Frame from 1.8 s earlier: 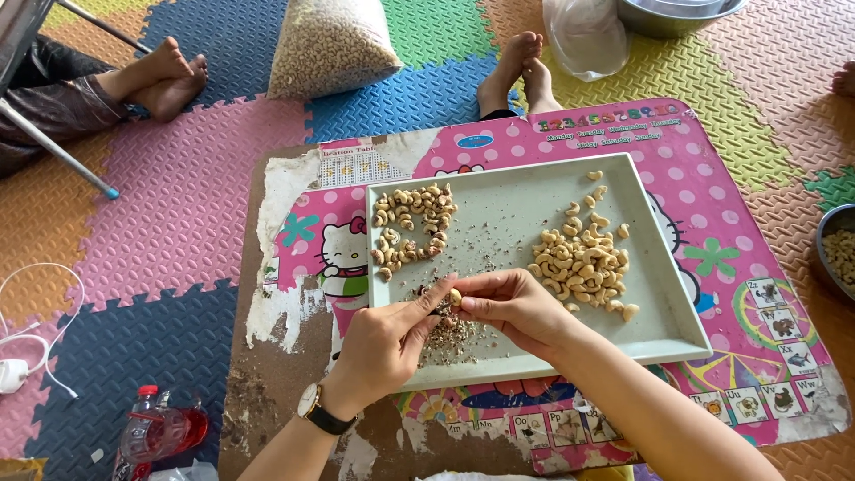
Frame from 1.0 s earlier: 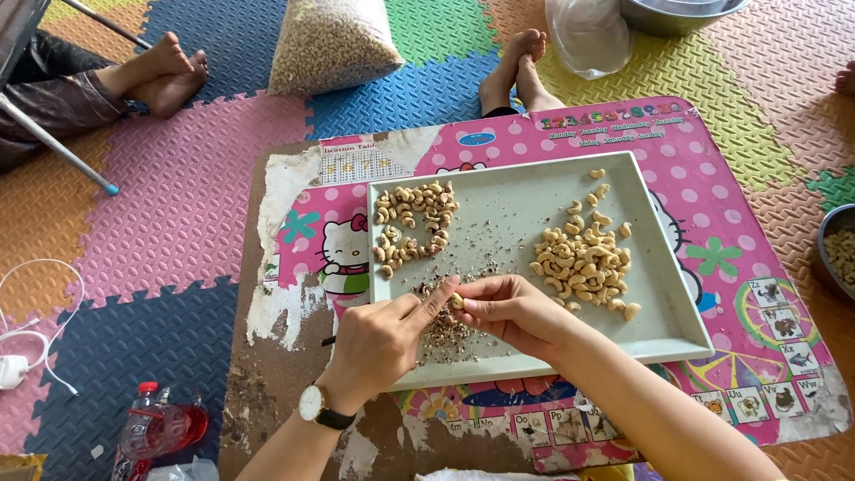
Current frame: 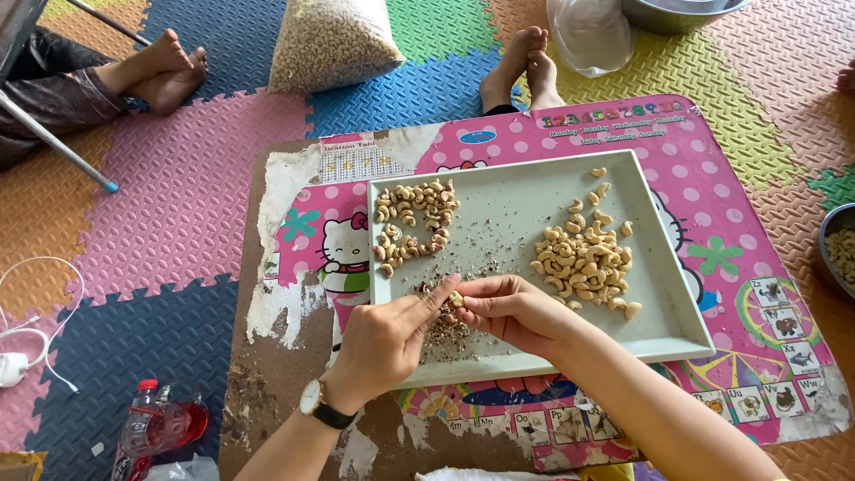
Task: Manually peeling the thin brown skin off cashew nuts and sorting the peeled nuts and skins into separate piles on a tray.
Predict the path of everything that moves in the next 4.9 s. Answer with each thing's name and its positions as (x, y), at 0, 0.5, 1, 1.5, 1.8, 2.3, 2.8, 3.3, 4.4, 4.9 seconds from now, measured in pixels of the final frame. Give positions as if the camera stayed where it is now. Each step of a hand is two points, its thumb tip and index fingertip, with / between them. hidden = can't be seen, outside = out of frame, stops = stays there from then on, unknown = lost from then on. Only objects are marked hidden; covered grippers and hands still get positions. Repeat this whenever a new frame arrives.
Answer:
small black peeling knife: (330, 345) (329, 344) (440, 303) (445, 308) (445, 309) (334, 345) (334, 346) (333, 346) hidden hidden
right hand: (473, 303)/(457, 293) (473, 304)/(459, 295) (469, 301)/(460, 284) (462, 313)/(454, 289) (461, 315)/(451, 287) (460, 315)/(452, 293) (462, 317)/(450, 289) (461, 317)/(451, 290) (466, 304)/(454, 290) (464, 311)/(449, 291)

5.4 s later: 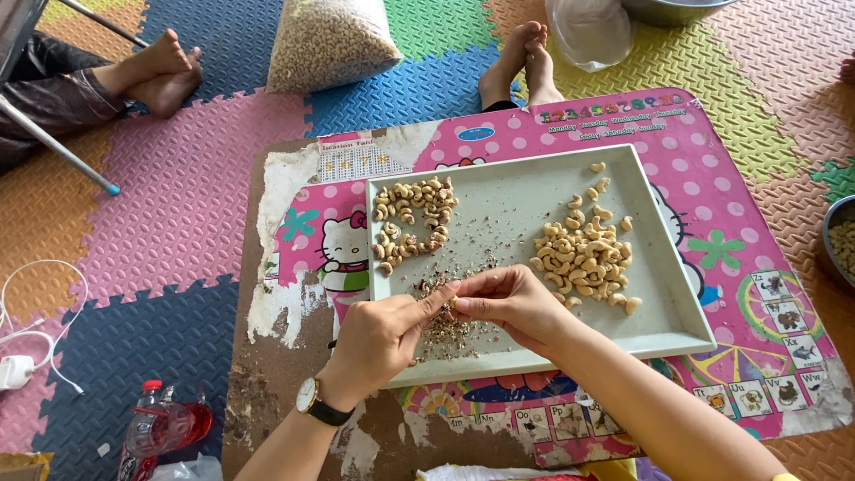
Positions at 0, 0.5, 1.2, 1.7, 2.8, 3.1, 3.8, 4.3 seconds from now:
small black peeling knife: (331, 345) (443, 307) (442, 307) (441, 308) (443, 305) (443, 305) (442, 306) (331, 347)

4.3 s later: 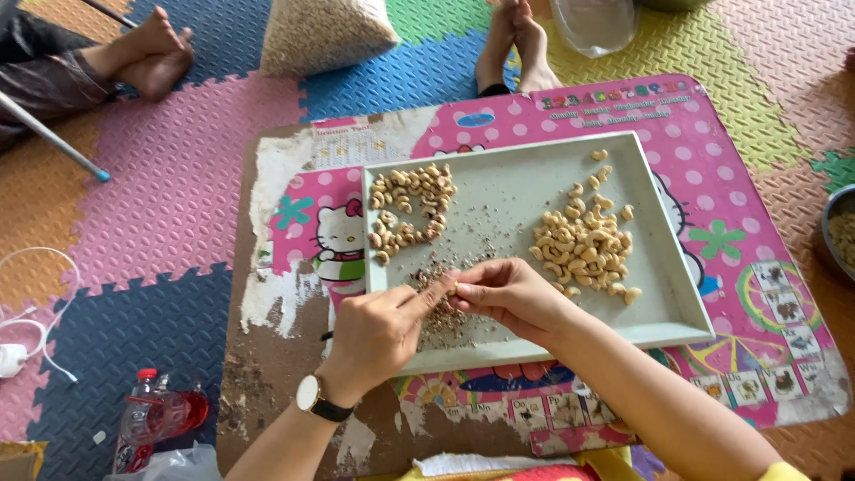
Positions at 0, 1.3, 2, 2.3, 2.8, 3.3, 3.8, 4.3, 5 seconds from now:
small black peeling knife: (326, 337) (408, 283) (409, 285) (408, 286) (411, 288) (412, 290) (418, 294) (426, 297) (369, 268)
cashew nut: (454, 285) (515, 293) stops
left hand: (428, 298)/(452, 273) (419, 285)/(422, 277) (413, 291)/(419, 276) (411, 290)/(417, 274) (418, 287)/(428, 283) (421, 290)/(428, 285) (430, 296)/(423, 293) (436, 299)/(436, 291) (373, 272)/(375, 256)
right hand: (462, 289)/(457, 281) (486, 360)/(504, 351) (465, 334)/(457, 330) (460, 350)/(455, 354) (488, 380)/(470, 373) (479, 295)/(484, 295) (496, 396)/(476, 387) (495, 317)/(494, 312) (535, 375)/(525, 366)

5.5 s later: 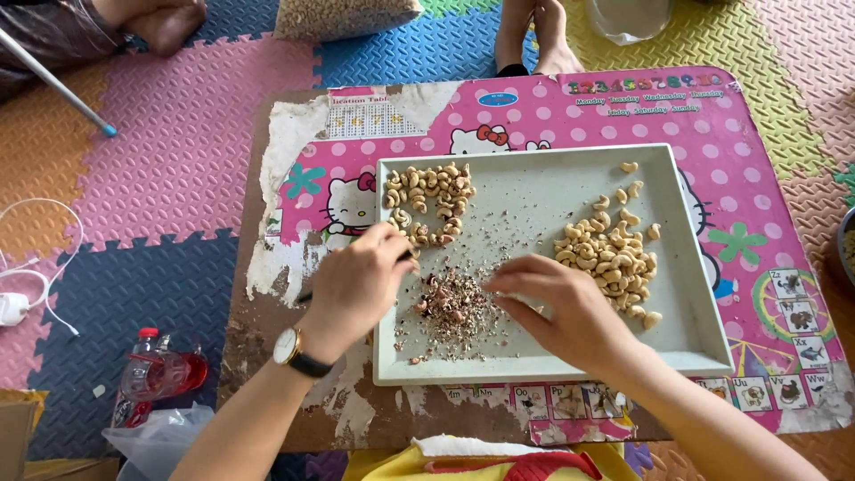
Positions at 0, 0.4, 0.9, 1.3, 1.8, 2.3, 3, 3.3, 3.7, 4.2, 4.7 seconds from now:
small black peeling knife: (402, 258) (426, 281) (440, 286) (393, 303) (335, 325) (335, 322) (450, 287) (332, 321) (448, 287) (333, 320) (447, 287)
cashew nut with brown skin: (414, 265) (452, 275) (461, 273) (467, 277) (469, 274) (470, 277) (466, 275) stops
left hand: (408, 256)/(412, 248) (456, 285)/(463, 240) (437, 295)/(457, 250) (440, 304)/(466, 258) (428, 300)/(464, 257) (440, 299)/(468, 256) (434, 297)/(463, 254) (429, 290)/(460, 250) (440, 297)/(462, 251) (427, 290)/(461, 249) (438, 295)/(461, 251)
right hand: (500, 303)/(484, 289) (467, 278)/(454, 266) (479, 276)/(463, 266) (482, 279)/(469, 270) (481, 278)/(468, 267) (481, 278)/(470, 269) (480, 292)/(474, 266) stops

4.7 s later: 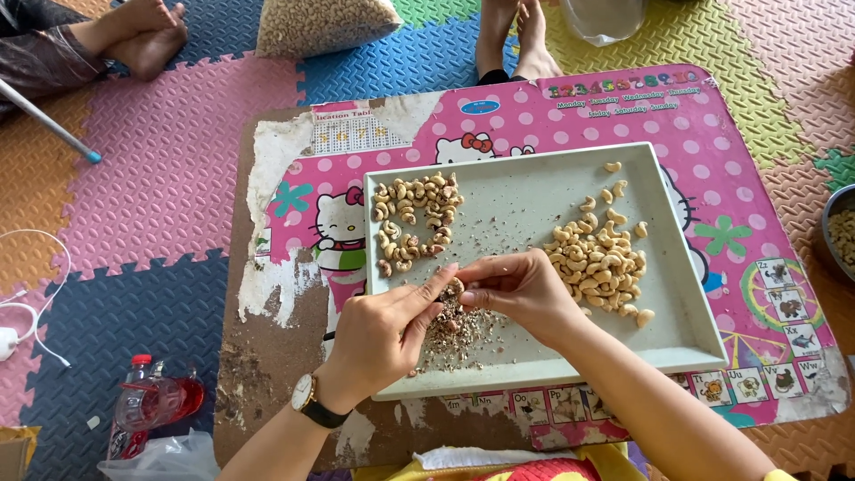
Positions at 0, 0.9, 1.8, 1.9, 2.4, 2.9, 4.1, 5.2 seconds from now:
small black peeling knife: (441, 298) (328, 335) (328, 334) (327, 334) (325, 331) (442, 296) (322, 332) (325, 331)

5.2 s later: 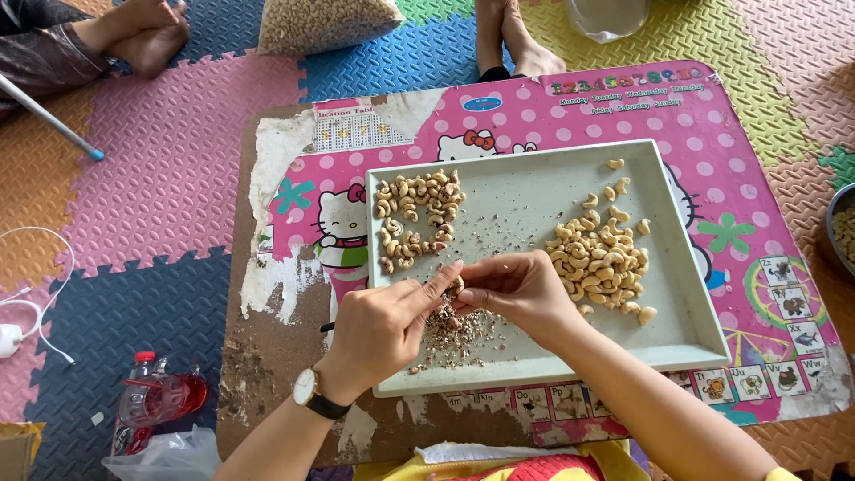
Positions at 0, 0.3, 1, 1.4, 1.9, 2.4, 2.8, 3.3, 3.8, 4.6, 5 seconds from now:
small black peeling knife: (327, 327) (324, 326) (333, 330) (323, 324) (446, 296) (324, 322) (448, 292) (442, 290) (336, 338) stops
right hand: (463, 297)/(460, 277) (463, 298)/(460, 279) (465, 298)/(461, 275) (461, 298)/(459, 280) (466, 297)/(461, 276) (466, 296)/(459, 280) (473, 278)/(465, 268) (471, 284)/(462, 267) (470, 291)/(465, 275) stops

